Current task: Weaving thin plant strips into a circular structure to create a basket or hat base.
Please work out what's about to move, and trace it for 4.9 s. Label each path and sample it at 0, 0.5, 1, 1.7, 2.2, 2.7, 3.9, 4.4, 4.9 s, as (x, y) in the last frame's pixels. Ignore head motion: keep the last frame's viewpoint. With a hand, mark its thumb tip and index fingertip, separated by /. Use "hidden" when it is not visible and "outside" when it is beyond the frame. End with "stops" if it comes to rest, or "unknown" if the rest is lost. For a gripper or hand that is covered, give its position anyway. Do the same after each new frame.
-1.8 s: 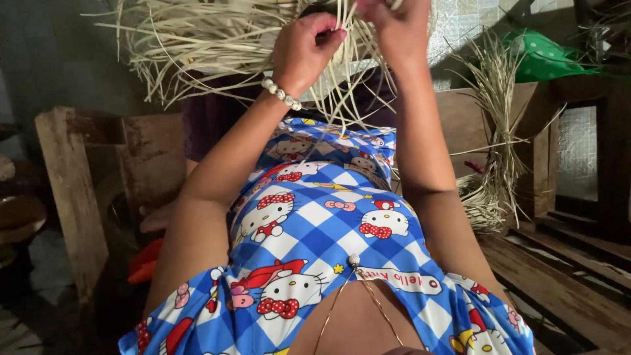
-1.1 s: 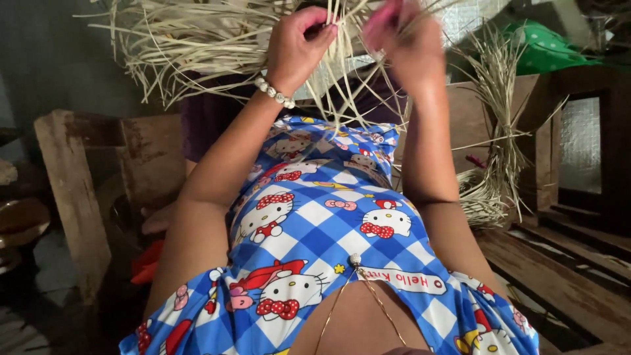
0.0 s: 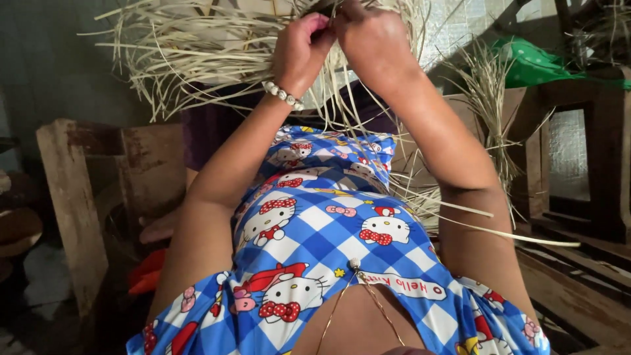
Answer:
partly woven straw piece with long loose strips: (301, 30) (300, 27) (294, 25) (295, 31) (294, 30) (299, 21) (300, 19) (291, 12) (280, 18)
left hand: (336, 32)/(340, 31) (340, 35)/(332, 44) (334, 31)/(334, 33) (333, 38)/(333, 29) (329, 34)/(332, 30) (333, 20)/(326, 18) (331, 30)/(333, 33) (326, 22)/(324, 16) (335, 32)/(331, 24)

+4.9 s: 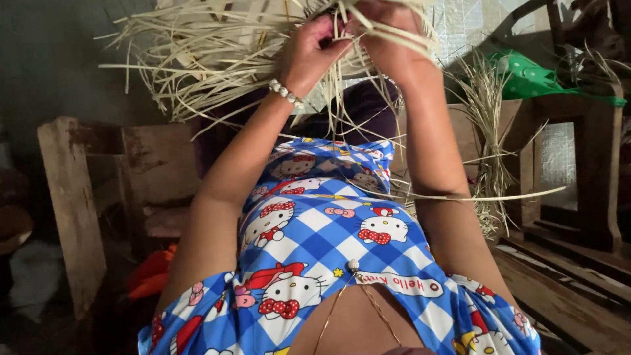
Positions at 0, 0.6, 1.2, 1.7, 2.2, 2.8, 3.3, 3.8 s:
left hand: (352, 43)/(349, 35) (348, 36)/(346, 37) (343, 34)/(345, 28) (346, 38)/(339, 36) (330, 26)/(328, 12) (344, 29)/(340, 26) (334, 34)/(339, 21) (327, 32)/(330, 24)
right hand: (365, 25)/(357, 32) (351, 62)/(348, 57) (366, 43)/(360, 51) (357, 36)/(352, 30) (349, 51)/(359, 43) (349, 13)/(351, 20) (341, 17)/(345, 18) unknown

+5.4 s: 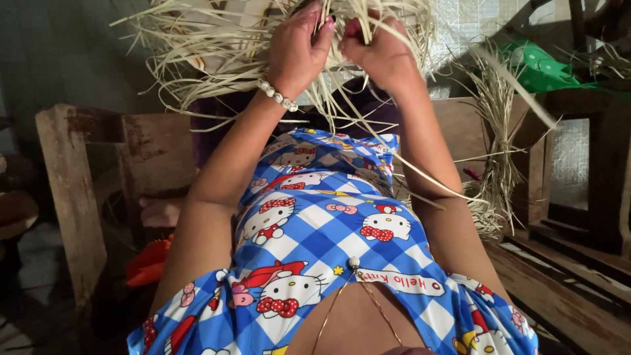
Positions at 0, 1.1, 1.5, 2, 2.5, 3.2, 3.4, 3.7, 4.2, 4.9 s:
partly woven straw piece with long loose strips: (298, 26) (302, 18) (308, 14) (297, 15) (291, 18) (278, 19) (277, 22) (280, 28) (283, 31) (288, 35)
left hand: (331, 21)/(327, 23) (336, 17)/(327, 32) (358, 8)/(343, 23) outside/(324, 6) unknown
right hand: (345, 43)/(342, 50) (421, 35)/(474, 18) (399, 126)/(399, 113) (343, 62)/(354, 62) (323, 75)/(338, 42) (319, 17)/(310, 11) (324, 23)/(318, 4) (331, 33)/outside (334, 40)/(330, 25) (336, 33)/(335, 47)

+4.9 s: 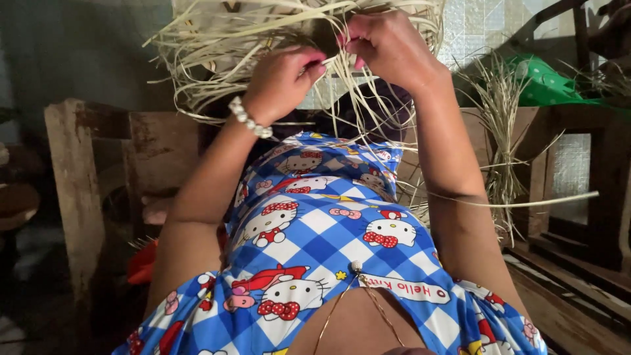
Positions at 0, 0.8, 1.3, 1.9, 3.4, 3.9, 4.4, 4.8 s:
left hand: (321, 65)/(324, 60) (209, 101)/(213, 95) (329, 54)/(327, 51) (327, 46)/(324, 46) (340, 49)/(337, 48) (336, 42)/(331, 42) (302, 65)/(291, 76) (295, 61)/(298, 70)
right hand: (354, 42)/(353, 55) (350, 36)/(344, 48) (349, 46)/(337, 53) (349, 20)/(348, 19) (359, 10)/(384, 30) (325, 113)/(317, 118) (283, 137)/(282, 134) (333, 43)/(332, 44)

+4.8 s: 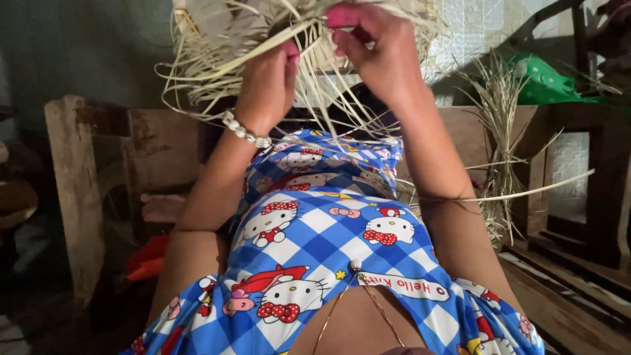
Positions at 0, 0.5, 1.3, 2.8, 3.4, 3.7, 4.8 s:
partly woven straw piece with long loose strips: (298, 35) (298, 41) (293, 42) (297, 39) (307, 44) (308, 46) (306, 37)
left hand: (294, 56)/(297, 65) (304, 72)/(304, 60) (253, 43)/(256, 52) (306, 53)/(302, 53) (306, 69)/(305, 66) (303, 72)/(305, 65) (306, 49)/(305, 40)
right hand: (331, 37)/(330, 37) (321, 43)/(310, 41) (324, 39)/(340, 54) (351, 39)/(337, 43) (333, 56)/(326, 63) (331, 70)/(328, 58) (320, 41)/(317, 37)

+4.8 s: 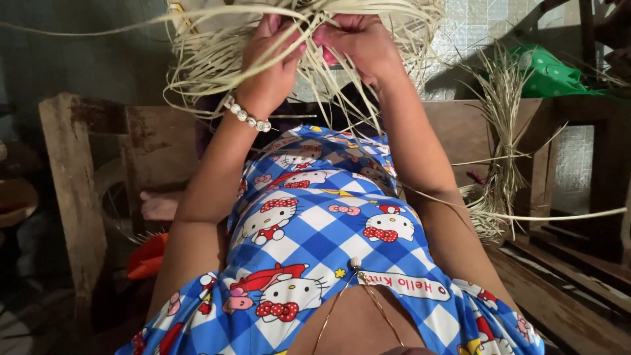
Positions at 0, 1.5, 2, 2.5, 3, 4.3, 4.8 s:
partly woven straw piece with long loose strips: (304, 30) (306, 21) (307, 20) (303, 20) (301, 17) (294, 21) (294, 26)
right hand: (318, 34)/(315, 30) (324, 21)/(321, 20) (325, 19)/(320, 14) (316, 32)/(316, 30) (337, 37)/(337, 29) (321, 42)/(328, 42) (308, 51)/(324, 65)

